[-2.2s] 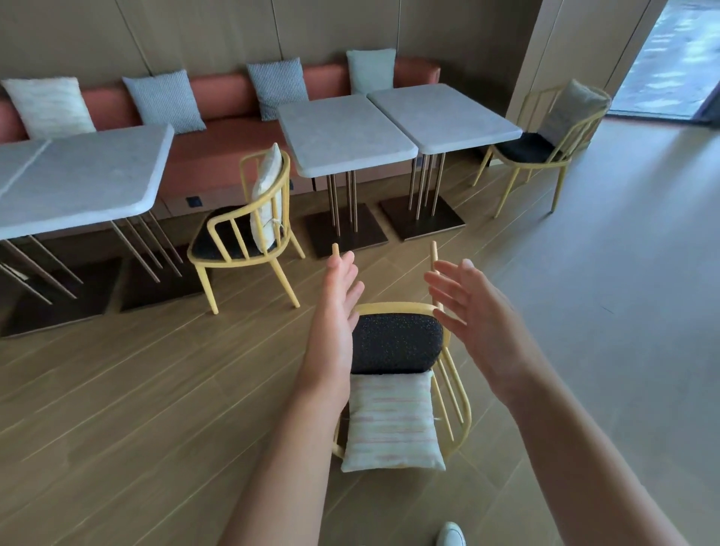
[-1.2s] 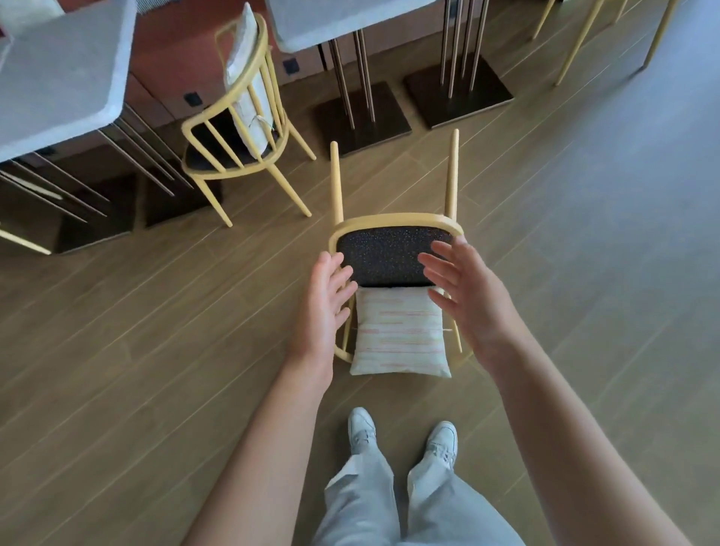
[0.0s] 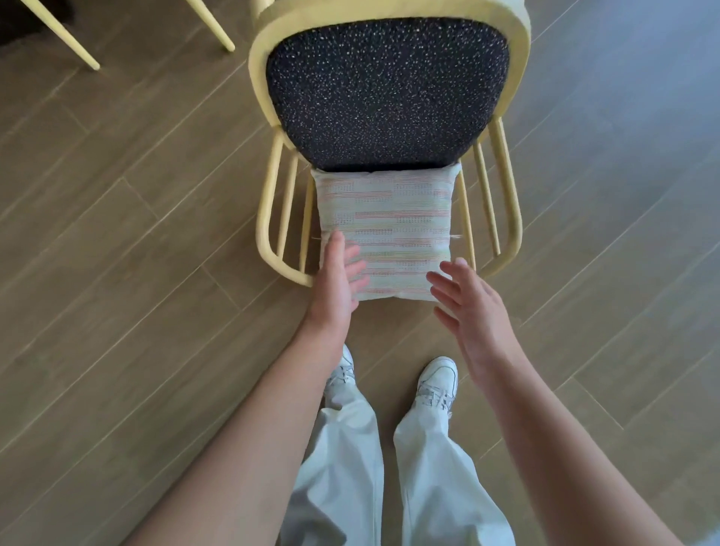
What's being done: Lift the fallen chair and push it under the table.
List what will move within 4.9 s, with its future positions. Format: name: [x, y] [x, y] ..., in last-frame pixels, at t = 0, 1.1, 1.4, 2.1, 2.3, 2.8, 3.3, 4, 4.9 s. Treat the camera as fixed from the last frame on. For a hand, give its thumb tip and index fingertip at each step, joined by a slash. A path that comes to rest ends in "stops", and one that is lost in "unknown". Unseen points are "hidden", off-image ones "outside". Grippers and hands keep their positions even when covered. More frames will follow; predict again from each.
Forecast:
yellow wooden armchair with black seat and tied-on striped cushion: [386, 169] [386, 169] [386, 169] [389, 167] [390, 149] [394, 92] [393, 83] [392, 111] [393, 112]
left hand: [336, 233]/[365, 244] [357, 294]/[366, 301] [349, 298]/[364, 295] [342, 287]/[354, 281] [354, 274]/[358, 266] [351, 222]/[361, 217] [366, 220]/[368, 214] [359, 245]/[360, 239] [347, 269]/[350, 270]
right hand: [453, 258]/[434, 261] [399, 303]/[393, 306] [394, 301]/[395, 293] [393, 289]/[398, 282] [399, 272]/[402, 268] [404, 225]/[407, 224] [408, 220]/[410, 215] [404, 245]/[407, 238] [418, 270]/[418, 270]

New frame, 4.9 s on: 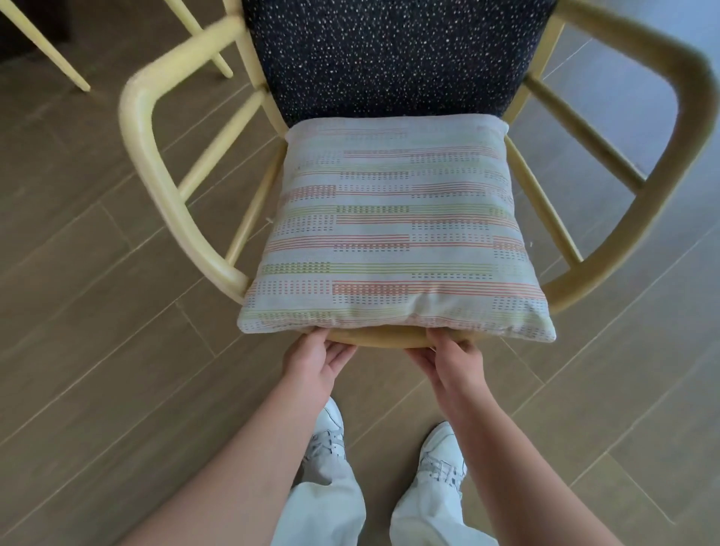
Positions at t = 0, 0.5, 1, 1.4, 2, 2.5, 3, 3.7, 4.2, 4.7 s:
yellow wooden armchair with black seat and tied-on striped cushion: [397, 135] [402, 66] outside outside outside outside outside outside outside outside
left hand: [336, 319]/[340, 319] [333, 298]/[335, 301] [311, 201]/[315, 200] [292, 77]/[297, 87] outside outside outside outside unknown
right hand: [426, 324]/[426, 323] [464, 294]/[465, 302] [509, 207]/[487, 213] [561, 67]/[552, 48] outside outside outside outside unknown

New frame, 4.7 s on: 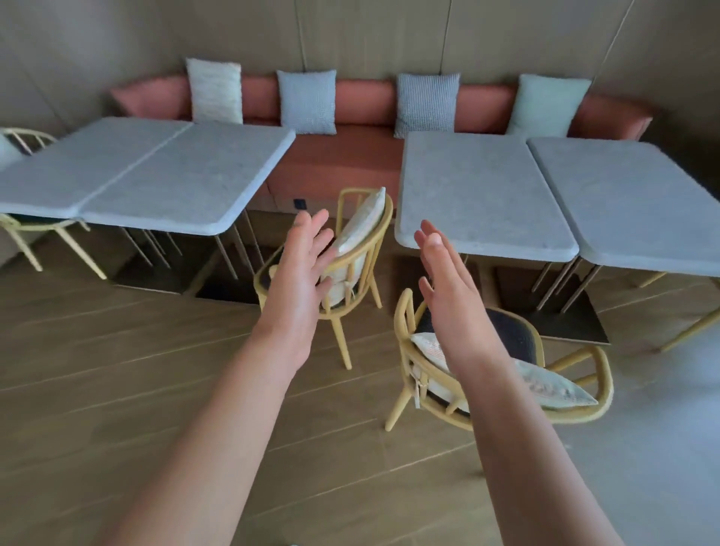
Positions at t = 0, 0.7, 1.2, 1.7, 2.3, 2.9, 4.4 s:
left hand: [301, 213]/[326, 206] outside outside outside outside unknown
right hand: [429, 234]/[421, 214] [100, 162]/[153, 156] outside outside outside outside unknown

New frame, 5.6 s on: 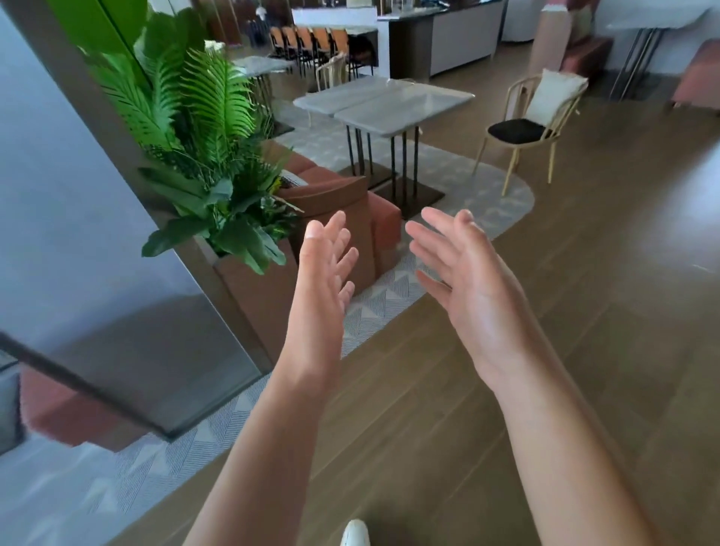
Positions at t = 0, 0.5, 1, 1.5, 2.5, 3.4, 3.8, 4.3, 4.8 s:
left hand: [315, 223]/[342, 204] [389, 148]/[404, 146] [486, 92]/[501, 97] [567, 47]/[567, 54] [554, 25]/[557, 31] outside/[642, 5] outside outside outside
right hand: [462, 217]/[424, 204] [489, 130]/[471, 142] [562, 85]/[547, 100] [640, 40]/[614, 53] [598, 23]/[586, 32] [678, 1]/[665, 10] outside/[695, 2] outside outside

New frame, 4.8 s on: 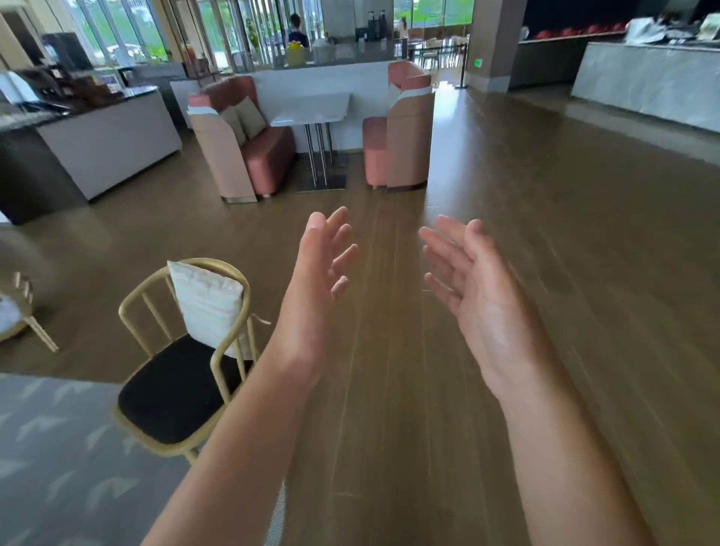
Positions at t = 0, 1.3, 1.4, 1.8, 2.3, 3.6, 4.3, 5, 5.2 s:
left hand: [314, 215]/[348, 204] [418, 159]/[435, 162] [413, 153]/[429, 157] [392, 126]/[409, 131] [388, 119]/[400, 125] [300, 84]/[304, 87] [253, 79]/[250, 85] [187, 101]/[183, 108] [164, 100]/[162, 106]
right hand: [475, 220]/[434, 213] [493, 159]/[479, 170] [481, 151]/[470, 165] [445, 126]/[439, 134] [434, 117]/[428, 125] [329, 78]/[324, 85] [275, 75]/[265, 83] [206, 94]/[197, 104] [183, 92]/[175, 102]

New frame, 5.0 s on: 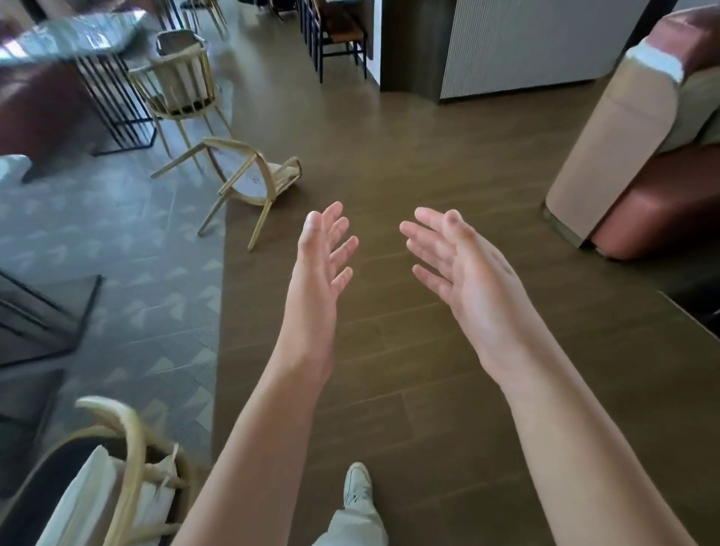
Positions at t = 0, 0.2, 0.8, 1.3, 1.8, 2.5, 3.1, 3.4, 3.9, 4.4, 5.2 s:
left hand: [318, 215]/[344, 200] [295, 149]/[325, 143] [263, 61]/[281, 68] [275, 18]/[284, 26] [267, 5]/[278, 12] outside outside outside outside outside outside
right hand: [452, 213]/[418, 205] [400, 140]/[380, 144] [341, 60]/[328, 75] [326, 17]/[310, 34] [313, 2]/[306, 17] outside outside outside outside outside outside

